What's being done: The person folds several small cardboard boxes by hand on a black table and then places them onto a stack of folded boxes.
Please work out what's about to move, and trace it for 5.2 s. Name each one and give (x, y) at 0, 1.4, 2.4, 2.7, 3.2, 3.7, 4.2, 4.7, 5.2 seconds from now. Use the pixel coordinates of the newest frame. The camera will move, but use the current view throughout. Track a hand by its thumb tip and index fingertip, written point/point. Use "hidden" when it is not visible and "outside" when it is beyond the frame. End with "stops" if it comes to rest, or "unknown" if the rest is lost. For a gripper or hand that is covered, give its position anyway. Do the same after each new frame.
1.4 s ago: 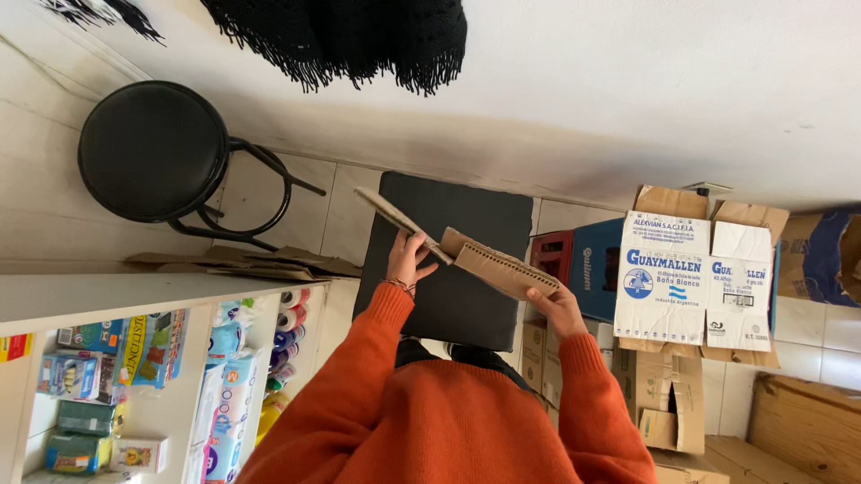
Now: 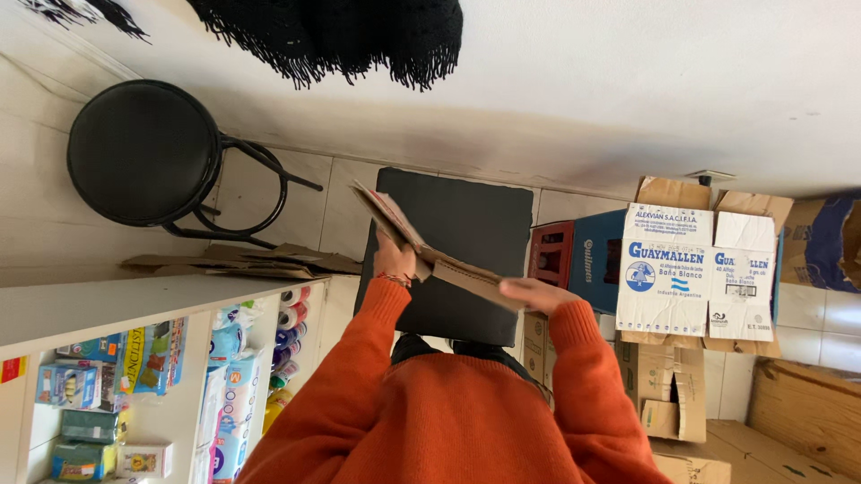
small brown cardboard box with red print: (437, 258) (472, 263) (461, 256) (461, 253) (460, 253) (458, 253) (457, 252) (466, 255) (471, 243)
left hand: (407, 246)/(390, 230) (423, 272)/(417, 230) (467, 257)/(454, 233) (465, 231)/(467, 220) (465, 217)/(461, 209) (457, 253)/(468, 236) (452, 260)/(443, 243) (449, 249)/(456, 230) (422, 235)/(419, 238)
right hand: (502, 275)/(511, 277) (523, 247)/(553, 203) (491, 269)/(504, 229) (473, 285)/(471, 246) (480, 294)/(475, 271) (459, 295)/(455, 263) (458, 296)/(456, 281) (464, 287)/(463, 254) (525, 243)/(514, 234)

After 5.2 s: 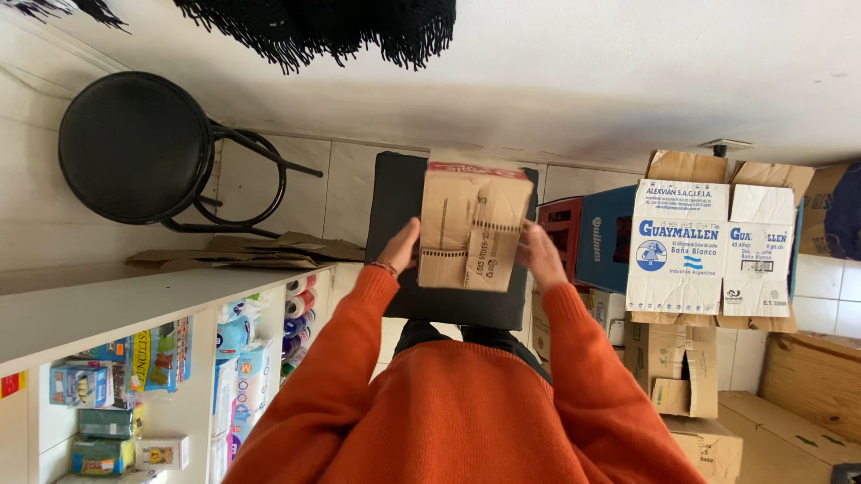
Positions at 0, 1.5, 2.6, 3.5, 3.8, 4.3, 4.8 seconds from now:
small brown cardboard box with red print: (472, 226) (455, 235) (458, 233) (451, 243) (446, 245) (451, 244) (500, 256)
left hand: (422, 219)/(420, 222) (441, 278)/(448, 235) (469, 223)/(458, 219) (447, 251)/(430, 239) (443, 242)/(435, 237) (418, 235)/(398, 228) (442, 206)/(458, 251)
right hand: (528, 224)/(516, 215) (490, 246)/(475, 234) (454, 275)/(454, 252) (455, 282)/(462, 265) (457, 294)/(472, 282) (486, 246)/(502, 230) (549, 299)/(541, 292)

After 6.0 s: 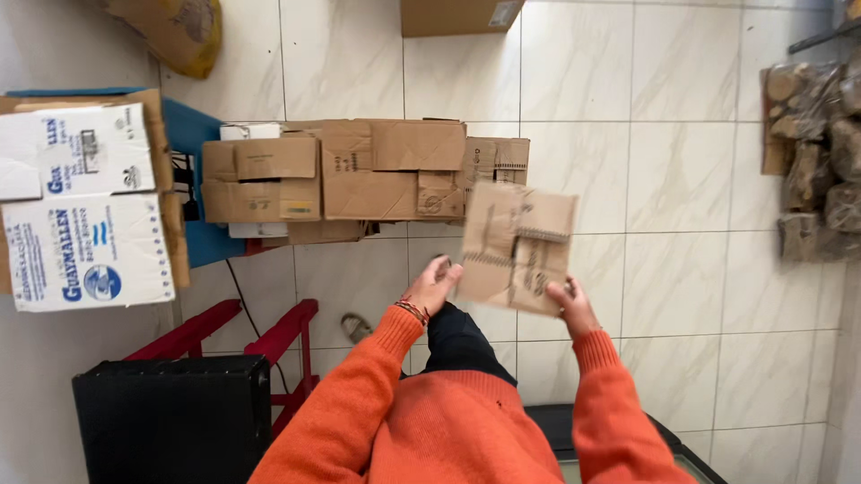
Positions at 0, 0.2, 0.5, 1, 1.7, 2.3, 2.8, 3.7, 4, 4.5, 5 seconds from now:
small brown cardboard box with red print: (517, 249) (538, 203) (511, 169) (506, 170) (506, 170) (506, 170) (506, 170) hidden hidden hidden hidden
white Guaymallen cardboard box: (81, 208) (81, 208) (81, 208) (81, 208) (81, 208) (103, 202) (113, 334) (107, 474) outside outside outside
left hand: (461, 265)/(444, 256) (487, 269)/(476, 264) (467, 264)/(462, 263) (467, 258)/(463, 258) (252, 247)/(262, 246) (161, 261)/(177, 272) (149, 394)/(145, 390) outside outside outside outside
right hand: (542, 287)/(557, 271) (552, 232)/(573, 229) (532, 199)/(544, 194) (525, 197)/(546, 188) (254, 268)/(239, 259) (234, 293)/(230, 290) (191, 248)/(217, 219) (54, 386)/(89, 364) (43, 415)/(73, 387) (49, 405)/(85, 388) outside/(12, 457)

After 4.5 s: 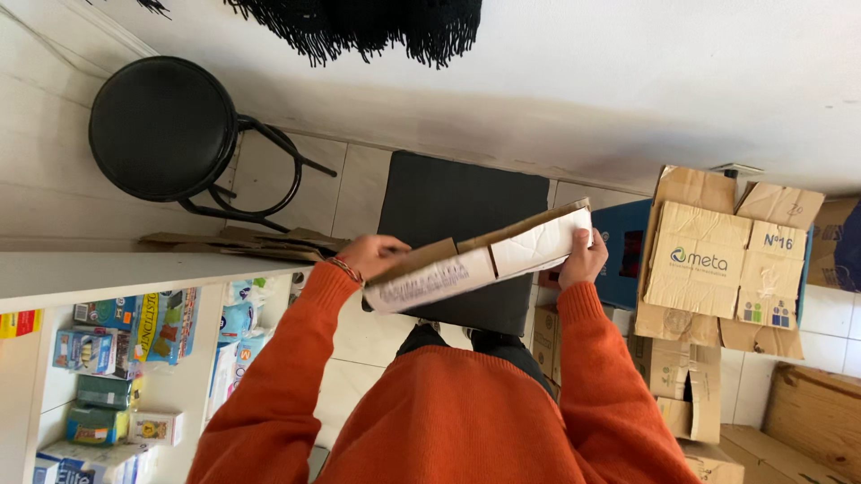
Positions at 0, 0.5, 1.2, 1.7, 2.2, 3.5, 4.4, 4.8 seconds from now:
white Guaymallen cardboard box: (478, 258) (487, 239) (469, 243) (476, 243) (471, 245) (471, 247) (478, 250) (483, 222)
left hand: (408, 256)/(409, 249) (433, 268)/(435, 257) (407, 221)/(402, 205) (436, 218)/(428, 194) (485, 249)/(484, 214) (453, 223)/(451, 210) (425, 211)/(427, 224) (432, 238)/(415, 204)
right hand: (580, 222)/(572, 235) (516, 221)/(566, 210) (488, 260)/(515, 204) (452, 275)/(470, 235) (506, 264)/(513, 227) (460, 281)/(479, 273) (503, 239)/(523, 243) (574, 243)/(533, 253)

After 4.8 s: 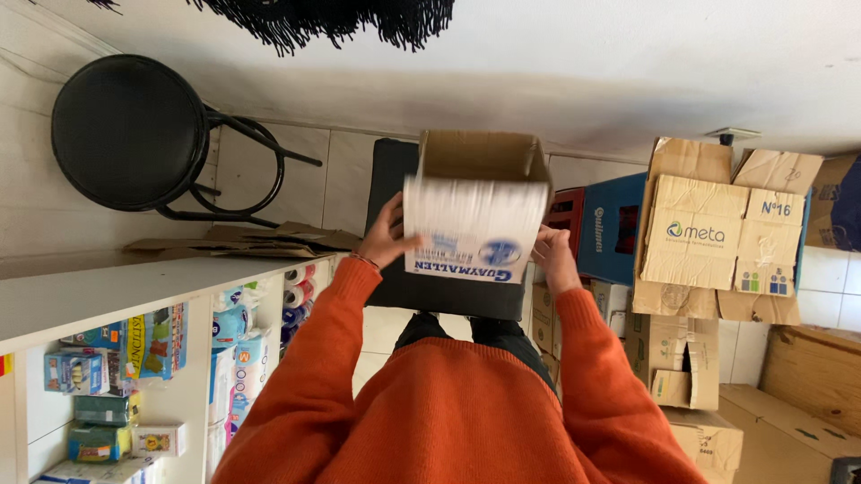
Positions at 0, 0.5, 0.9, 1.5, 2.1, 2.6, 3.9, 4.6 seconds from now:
white Guaymallen cardboard box: (475, 211) (467, 223) (463, 227) (458, 227) (458, 224) (461, 230) (520, 227) (643, 471)
left hand: (423, 232)/(404, 196) (427, 283)/(427, 224) (431, 266)/(399, 257) (475, 239)/(467, 198) (479, 188)/(469, 189) (434, 236)/(448, 217) (446, 239)/(452, 222) (601, 417)/(620, 372)
right hand: (571, 228)/(529, 240) (510, 228)/(550, 191) (518, 232)/(497, 219) (483, 247)/(497, 204) (488, 257)/(478, 239) (451, 253)/(449, 230) (562, 288)/(569, 269) outside

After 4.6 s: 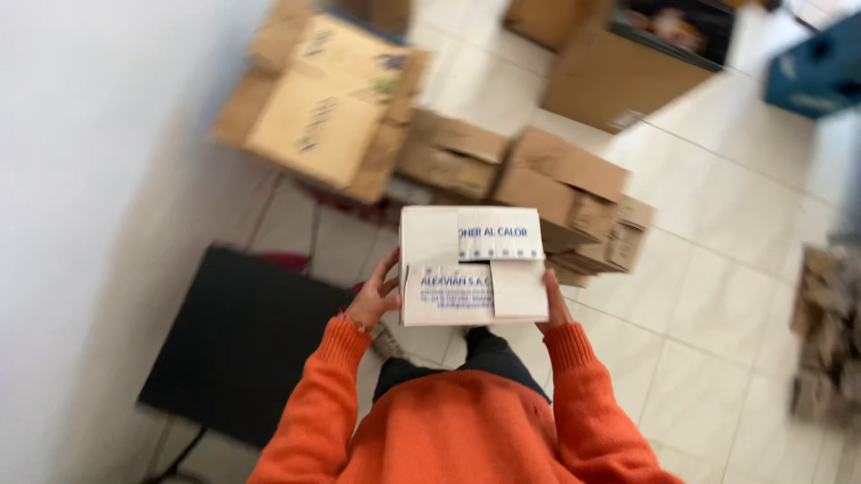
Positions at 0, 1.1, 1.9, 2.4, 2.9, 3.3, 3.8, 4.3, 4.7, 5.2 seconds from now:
white Guaymallen cardboard box: (472, 265) (657, 222) (646, 213) (646, 213) (646, 213) (646, 213) hidden hidden hidden hidden
tan Meta cardboard box: (330, 101) (330, 101) (330, 101) (329, 101) (322, 121) (307, 187) (313, 265) (273, 343) (278, 334) (275, 331)
left hand: (405, 295)/(395, 246) (595, 270)/(584, 264) (531, 223)/(523, 223) (332, 157)/(311, 189) (321, 174)/(311, 192) (298, 249)/(274, 251) (295, 360)/(278, 358) (270, 438)/(251, 439) (295, 444)/(241, 415) (287, 400)/(251, 377)
right hand: (552, 262)/(518, 257) (658, 257)/(640, 265) (575, 215)/(565, 236) (412, 196)/(413, 203) (418, 206)/(421, 216) (403, 187)/(405, 189) (303, 176)/(316, 170) (229, 289)/(251, 249) (265, 286)/(251, 262) (232, 295)/(223, 273)

